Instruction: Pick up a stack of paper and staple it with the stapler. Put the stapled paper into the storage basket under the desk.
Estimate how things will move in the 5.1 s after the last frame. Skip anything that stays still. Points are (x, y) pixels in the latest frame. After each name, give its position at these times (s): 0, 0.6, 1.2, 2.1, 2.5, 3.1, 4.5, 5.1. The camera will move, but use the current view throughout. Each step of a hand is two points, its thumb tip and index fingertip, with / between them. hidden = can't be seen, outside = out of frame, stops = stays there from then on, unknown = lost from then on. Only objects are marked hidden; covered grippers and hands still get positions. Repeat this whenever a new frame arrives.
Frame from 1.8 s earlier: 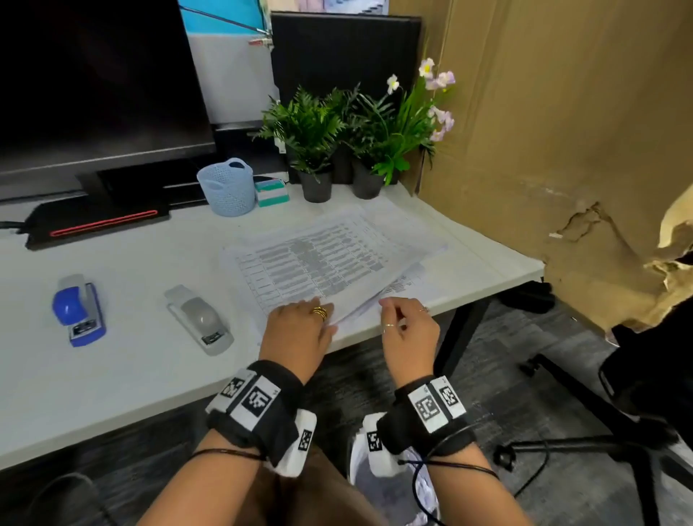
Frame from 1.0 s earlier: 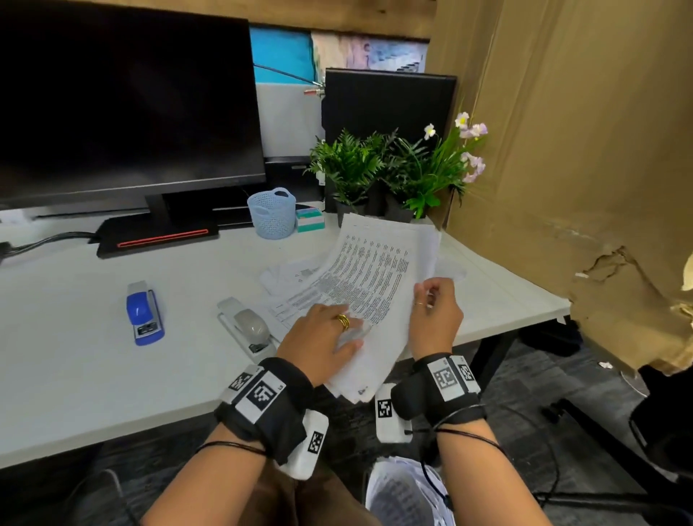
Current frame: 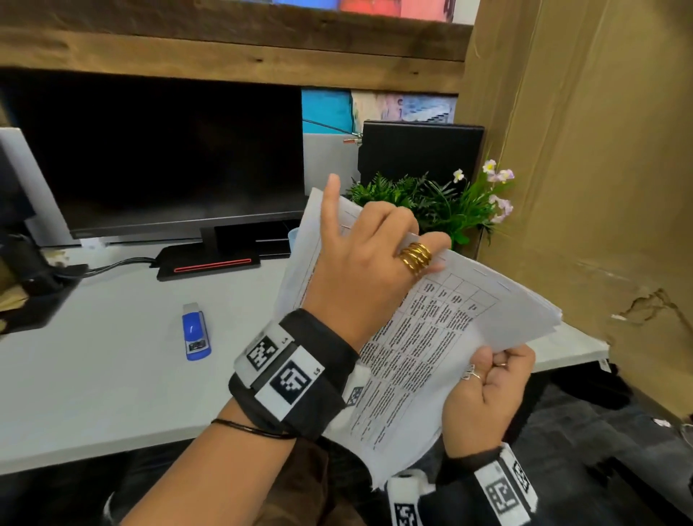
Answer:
grey stapler: hidden hidden hidden (333, 339) (328, 343) (338, 346) (284, 343) (289, 346)
stack of printed sheets: (412, 336) (252, 402) (217, 458) (249, 449) (257, 455) (269, 466) (248, 467) (248, 425)
left hand: (434, 246)/(426, 238) (269, 306)/(271, 312) (244, 357)/(220, 350) (257, 353)/(243, 350) (261, 348)/(251, 343) (299, 370)/(293, 338) (235, 357)/(226, 348) (235, 355)/(244, 351)
right hand: (485, 351)/(487, 344) (326, 362)/(336, 392) (256, 332)/(275, 327) (346, 309)/(338, 311) (338, 304)/(335, 309) (344, 301)/(339, 312) (264, 328)/(290, 331) (269, 360)/(267, 352)

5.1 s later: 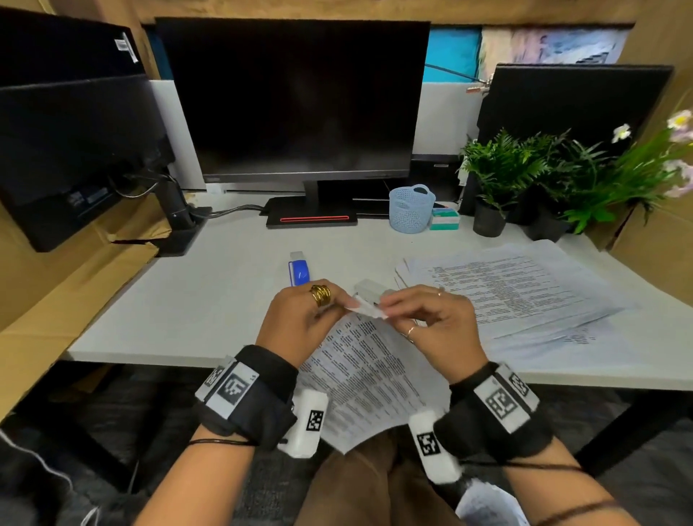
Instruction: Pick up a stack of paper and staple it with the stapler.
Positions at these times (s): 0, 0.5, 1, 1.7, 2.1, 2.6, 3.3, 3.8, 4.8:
stack of printed sheets: (366, 374) (405, 379) (515, 436) (527, 512) outside (495, 512) stops
stack of printed sheets with red writing: (511, 289) (511, 289) (511, 289) (511, 289) (511, 289) (511, 289) (511, 289) (493, 297) (492, 292)
left hand: (353, 305)/(361, 303) (396, 325)/(393, 282) (482, 382)/(492, 381) (558, 379)/(562, 334) (556, 383)/(550, 341) (557, 378)/(538, 321) (489, 347)/(480, 335) (499, 357)/(488, 352) (423, 245)/(388, 187)
right hand: (382, 316)/(383, 308) (434, 322)/(435, 318) (538, 415)/(512, 387) (579, 494)/(566, 491) outside/(518, 518) (556, 421)/(555, 441) (538, 314)/(548, 330) (548, 321)/(585, 295) (562, 298)/(572, 279)

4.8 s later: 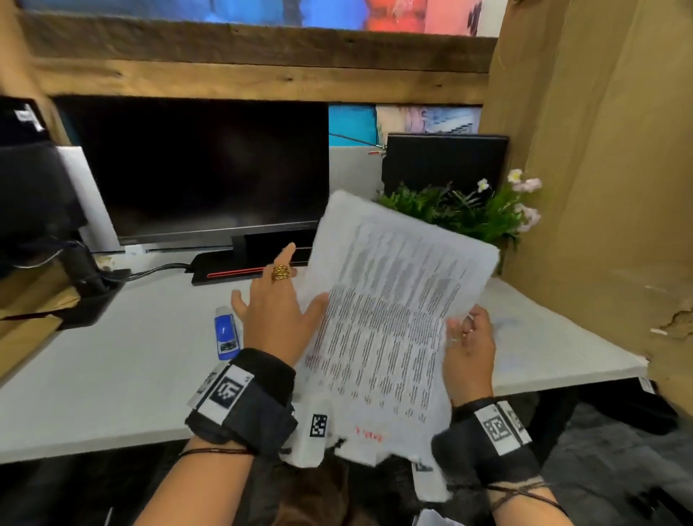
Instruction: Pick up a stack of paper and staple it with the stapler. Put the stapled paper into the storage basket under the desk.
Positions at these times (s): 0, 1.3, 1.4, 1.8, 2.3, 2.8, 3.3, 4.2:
grey stapler: hidden (313, 349) (320, 344) (370, 336) (364, 337) (356, 338) (356, 346) (314, 340)
stack of printed sheets with red writing: (390, 325) (261, 423) (260, 426) (280, 410) (278, 402) (274, 406) (271, 407) (257, 405)
left hand: (327, 291)/(291, 243) (229, 315)/(218, 311) (223, 315)/(214, 306) (223, 310)/(220, 309) (228, 305)/(225, 303) (227, 311)/(224, 309) (226, 313)/(223, 312) (165, 326)/(163, 328)
right hand: (449, 323)/(452, 306) (302, 340)/(320, 326) (308, 333)/(325, 324) (357, 318)/(368, 317) (352, 312)/(357, 322) (348, 308)/(349, 324) (343, 309)/(349, 328) (282, 363)/(293, 352)

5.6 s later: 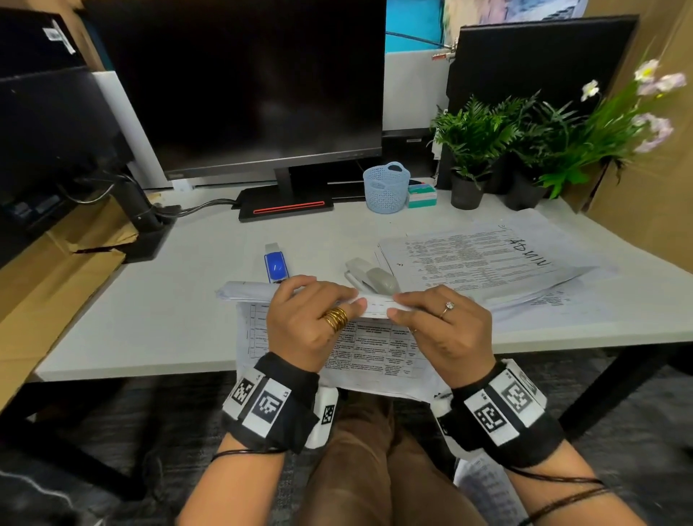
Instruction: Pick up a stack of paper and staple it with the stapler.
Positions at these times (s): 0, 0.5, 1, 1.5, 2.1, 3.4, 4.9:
stack of printed sheets with red writing: (357, 342) (378, 359) (489, 373) (520, 406) (558, 438) (489, 477) (489, 477)
stack of printed sheets marked ADMIN in black: (482, 264) (482, 264) (482, 264) (482, 264) (482, 264) (482, 264) (541, 199)
left hand: (359, 291)/(352, 295) (384, 301)/(387, 303) (431, 349)/(424, 322) (477, 381)/(493, 371) (522, 353)/(524, 304) (522, 356)/(523, 303) (496, 203)/(499, 155)
right hand: (404, 299)/(393, 306) (442, 315)/(410, 298) (552, 353)/(549, 343) (529, 397)/(519, 360) (613, 420)/(598, 425) (520, 399)/(522, 411) (673, 211)/(681, 194)

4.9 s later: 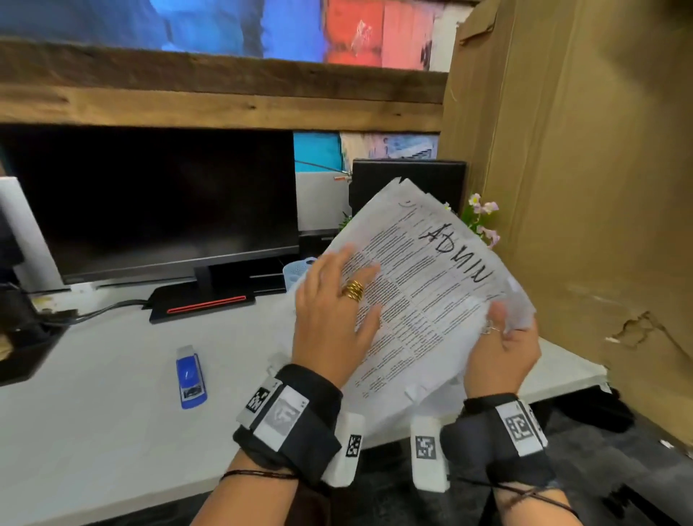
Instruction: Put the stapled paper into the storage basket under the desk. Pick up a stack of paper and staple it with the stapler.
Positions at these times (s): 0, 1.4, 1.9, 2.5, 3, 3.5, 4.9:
grey stapler: hidden (279, 371) (317, 358) (330, 391) (324, 387) (320, 395) (284, 395)
stack of printed sheets marked ADMIN in black: (412, 298) (278, 493) (278, 502) (274, 514) (275, 483) (283, 519) (276, 515)
left hand: (380, 303)/(376, 267) (216, 394)/(244, 373) (261, 391)/(256, 387) (276, 401)/(273, 382) (277, 407)/(273, 378) (280, 413)/(271, 380) (243, 407)/(246, 387)
right hand: (498, 302)/(500, 289) (280, 381)/(295, 370) (312, 344)/(317, 351) (309, 372)/(327, 370) (310, 362)/(317, 368) (308, 366)/(311, 372) (274, 369)/(273, 375)

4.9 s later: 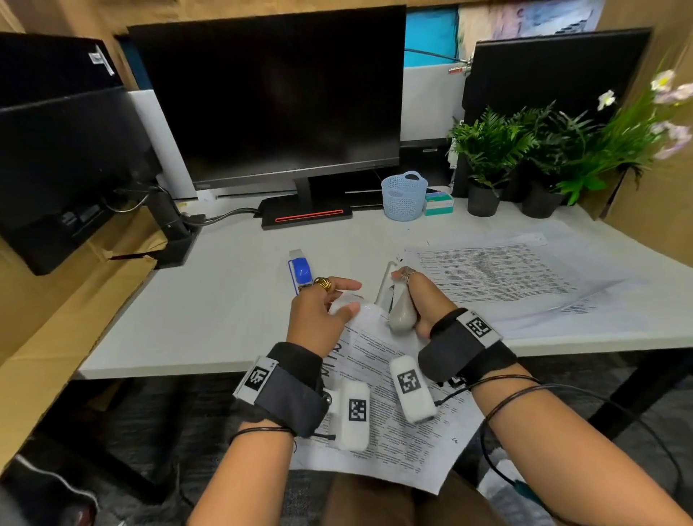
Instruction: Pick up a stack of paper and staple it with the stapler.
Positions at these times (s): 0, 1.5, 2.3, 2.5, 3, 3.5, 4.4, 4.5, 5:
grey stapler: (397, 297) (407, 289) (387, 297) (385, 299) (381, 291) stops
stack of printed sheets marked ADMIN in black: (384, 396) (382, 383) (353, 389) (354, 390) (355, 354) (365, 347) (426, 350) (456, 360) (544, 414)
left hand: (357, 304)/(362, 285) (372, 313)/(361, 288) (327, 323)/(326, 311) (327, 323)/(327, 310) (336, 310)/(327, 305) (330, 321)/(336, 324) (387, 319)/(370, 284) (412, 329)/(400, 312) (528, 384)/(538, 379)
right hand: (383, 274)/(379, 282) (394, 252)/(389, 260) (368, 280)/(382, 287) (367, 279)/(383, 287) (377, 314)/(364, 302) (392, 317)/(387, 316) (471, 301)/(465, 305) (493, 311)/(496, 318) (558, 407)/(544, 389)

